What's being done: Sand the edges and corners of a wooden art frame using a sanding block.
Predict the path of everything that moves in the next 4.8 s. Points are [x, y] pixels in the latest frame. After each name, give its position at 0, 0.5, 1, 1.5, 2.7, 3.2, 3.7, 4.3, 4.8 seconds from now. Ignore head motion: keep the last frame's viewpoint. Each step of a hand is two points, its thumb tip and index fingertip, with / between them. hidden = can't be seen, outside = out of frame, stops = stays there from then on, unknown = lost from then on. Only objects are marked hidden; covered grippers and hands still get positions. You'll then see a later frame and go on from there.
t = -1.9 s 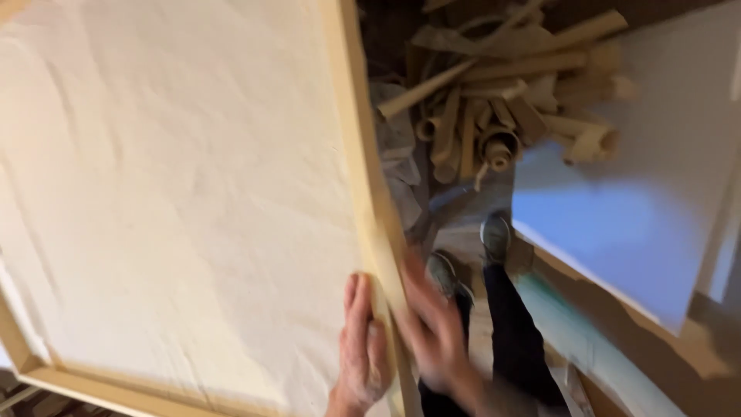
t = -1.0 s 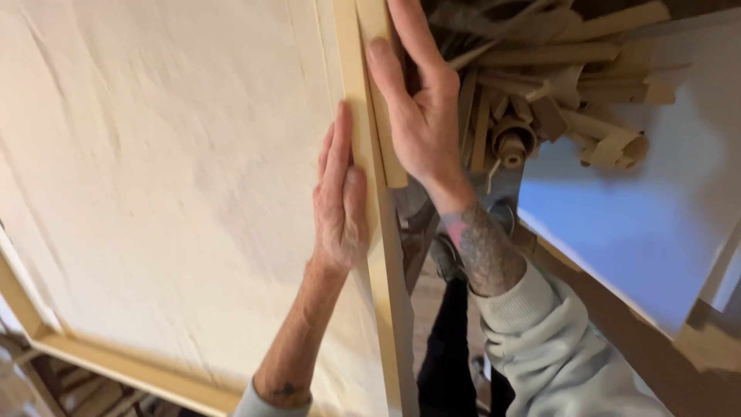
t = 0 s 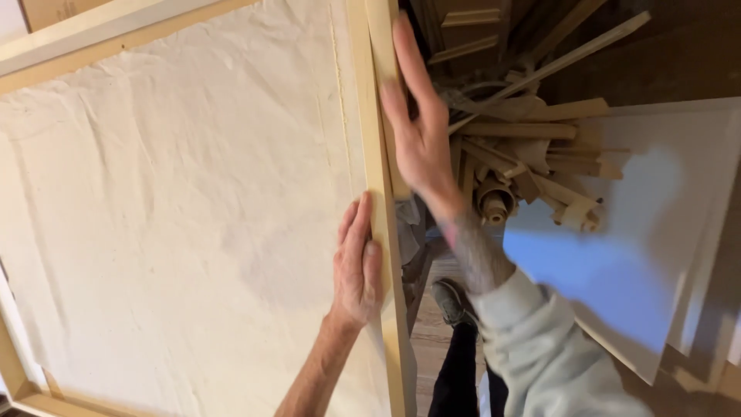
wooden sanding block: [388, 87] [406, 189] [389, 103] [389, 108] outside [371, 17] [393, 88] outside [384, 13]
left hand: [371, 239]/[363, 198] [363, 40]/outside [362, 25]/outside [361, 28]/outside [353, 27]/outside [366, 32]/outside [365, 24]/outside [364, 22]/outside [361, 19]/outside
right hand: [397, 104]/[405, 51] [408, 212]/[423, 163] [382, 129]/[394, 69] [385, 111]/[394, 44] outside [373, 47]/outside [389, 87]/[399, 33] outside [386, 28]/outside

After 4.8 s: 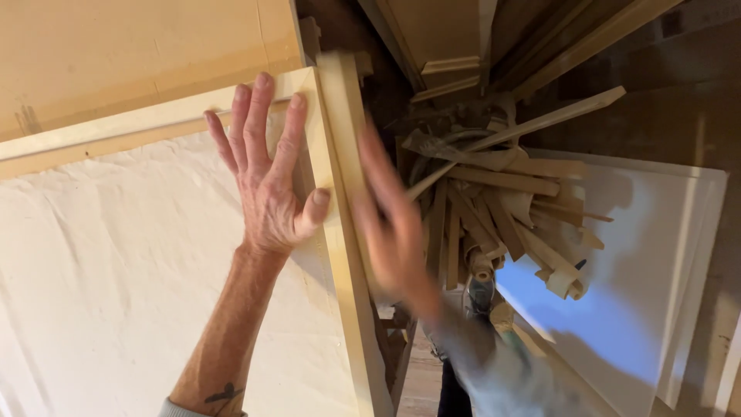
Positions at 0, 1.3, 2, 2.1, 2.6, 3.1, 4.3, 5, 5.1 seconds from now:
wooden sanding block: [354, 174] [333, 128] [354, 232] [344, 135] [337, 115] [336, 120] [356, 272] [322, 183] [332, 328]
left hand: [330, 187]/[301, 96] [324, 186]/[293, 92] [328, 190]/[296, 99] [330, 191]/[299, 101] [323, 189]/[296, 97] [323, 192]/[289, 96] [320, 182]/[290, 90] [330, 198]/[299, 105] [319, 200]/[288, 104]
right hand: [356, 186]/[359, 135] [345, 180]/[345, 128] [359, 271]/[364, 226] [347, 123]/[352, 81] [339, 106]/[346, 64] [341, 128]/[345, 87] [359, 299]/[357, 251] [316, 174]/[327, 114] [317, 236]/[323, 176]

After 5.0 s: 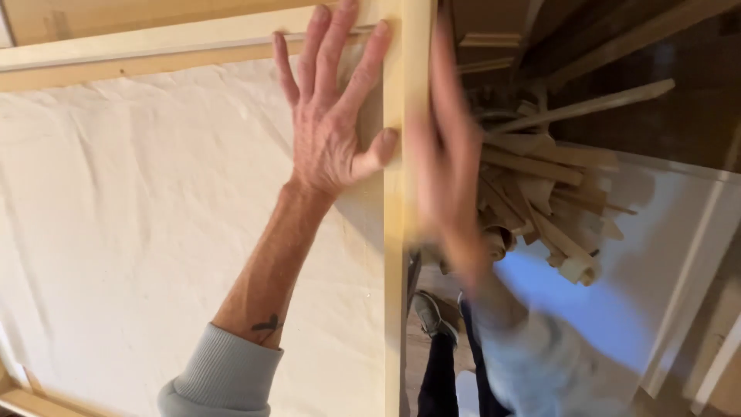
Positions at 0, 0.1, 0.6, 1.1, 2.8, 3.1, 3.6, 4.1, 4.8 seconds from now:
wooden sanding block: [417, 116] [414, 264] [419, 307] [429, 348] [510, 416] outside outside outside [414, 253]
left hand: [408, 140]/[387, 36] [400, 139]/[379, 32] [401, 125]/[379, 19] [403, 131]/[382, 31] [427, 260]/[445, 196] outside/[428, 353] outside [395, 396]/[386, 350] [395, 394]/[386, 349]
right hand: [414, 105]/[439, 40] [407, 171]/[427, 106] [414, 255]/[427, 202] [414, 293]/[421, 251] outside/[519, 399] outside outside outside [416, 262]/[430, 242]

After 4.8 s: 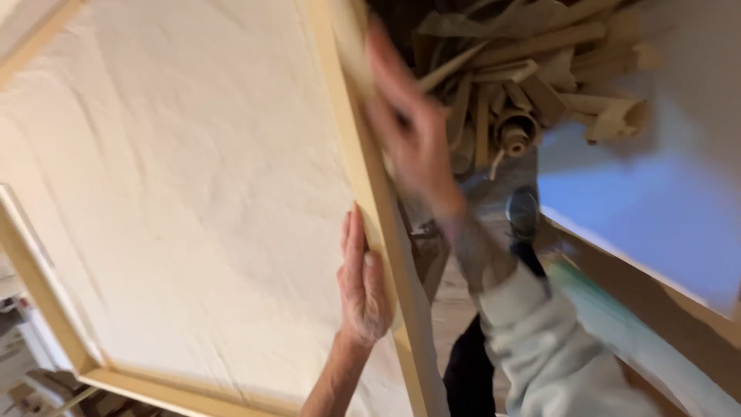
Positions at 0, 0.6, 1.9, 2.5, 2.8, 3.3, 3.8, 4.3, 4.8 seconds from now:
wooden sanding block: [359, 81] [369, 113] [383, 228] [365, 101] [416, 338] [434, 347] [581, 391] [441, 371] outside
left hand: [370, 251]/[356, 207] [373, 261]/[360, 217] [368, 254]/[354, 209] [369, 256]/[355, 212] [365, 256]/[351, 208] [369, 261]/[353, 214] [401, 264]/[377, 185] outside outside
right hand: [370, 101]/[369, 54] [379, 157]/[383, 119] [399, 259]/[394, 219] [372, 139]/[376, 77] [418, 339]/[418, 289] [442, 373]/[434, 337] [587, 396]/[602, 360] [446, 385]/[457, 346] outside/[446, 413]

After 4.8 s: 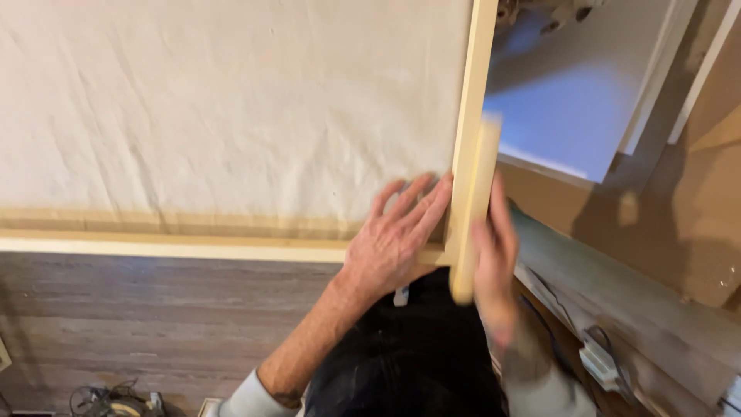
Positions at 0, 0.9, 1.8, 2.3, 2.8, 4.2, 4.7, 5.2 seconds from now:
wooden sanding block: [476, 211] [463, 250] [459, 265] [452, 277] [464, 250] [470, 221] stops
left hand: [437, 268]/[443, 182] [438, 263]/[438, 181] [430, 265]/[438, 186] [426, 269]/[433, 188] [421, 259]/[435, 184] [439, 270]/[439, 182] [434, 241]/[443, 172] [450, 257]/[447, 178]
right hand: [475, 212]/[493, 170] [460, 257]/[479, 220] [451, 259]/[472, 221] [443, 267]/[460, 230] [471, 244]/[488, 203] [470, 227]/[488, 183] [467, 218]/[490, 174] [456, 256]/[478, 218]

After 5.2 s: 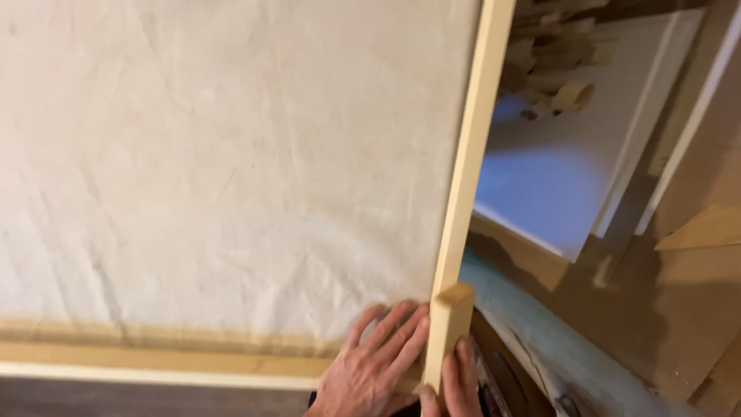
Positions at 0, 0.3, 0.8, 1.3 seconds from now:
wooden sanding block: [445, 353] [501, 75] [497, 61] outside
left hand: [424, 396]/[423, 318] [418, 393]/[424, 316] [421, 413]/[421, 323] [438, 413]/[427, 317]
right hand: [431, 388]/[453, 355] [494, 80]/[533, 7] [498, 86]/[525, 26] outside

